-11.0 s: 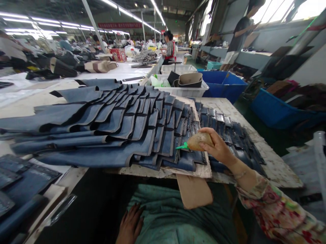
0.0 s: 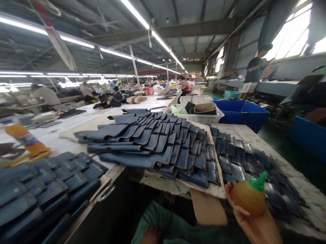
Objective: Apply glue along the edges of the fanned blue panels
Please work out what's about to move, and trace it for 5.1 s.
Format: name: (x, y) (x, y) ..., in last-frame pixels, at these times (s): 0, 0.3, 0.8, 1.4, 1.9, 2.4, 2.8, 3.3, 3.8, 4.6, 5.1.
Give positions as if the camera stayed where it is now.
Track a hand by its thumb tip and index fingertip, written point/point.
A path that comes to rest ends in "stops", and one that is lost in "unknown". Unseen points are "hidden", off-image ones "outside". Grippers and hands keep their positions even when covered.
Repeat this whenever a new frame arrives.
amber glue squeeze bottle with green nozzle: (249, 196) (254, 204) (265, 215) (276, 222) (268, 212) (257, 171) (228, 129) (202, 120) (199, 124) (196, 125) (198, 132)
right hand: (246, 194)/(237, 183) (258, 200)/(243, 190) (274, 209)/(253, 196) (281, 212)/(260, 202) (284, 209)/(261, 197) (271, 167)/(261, 161) (227, 125)/(231, 119) (197, 118)/(202, 112) (195, 123)/(199, 117) (193, 125)/(196, 119) (194, 129)/(197, 125)

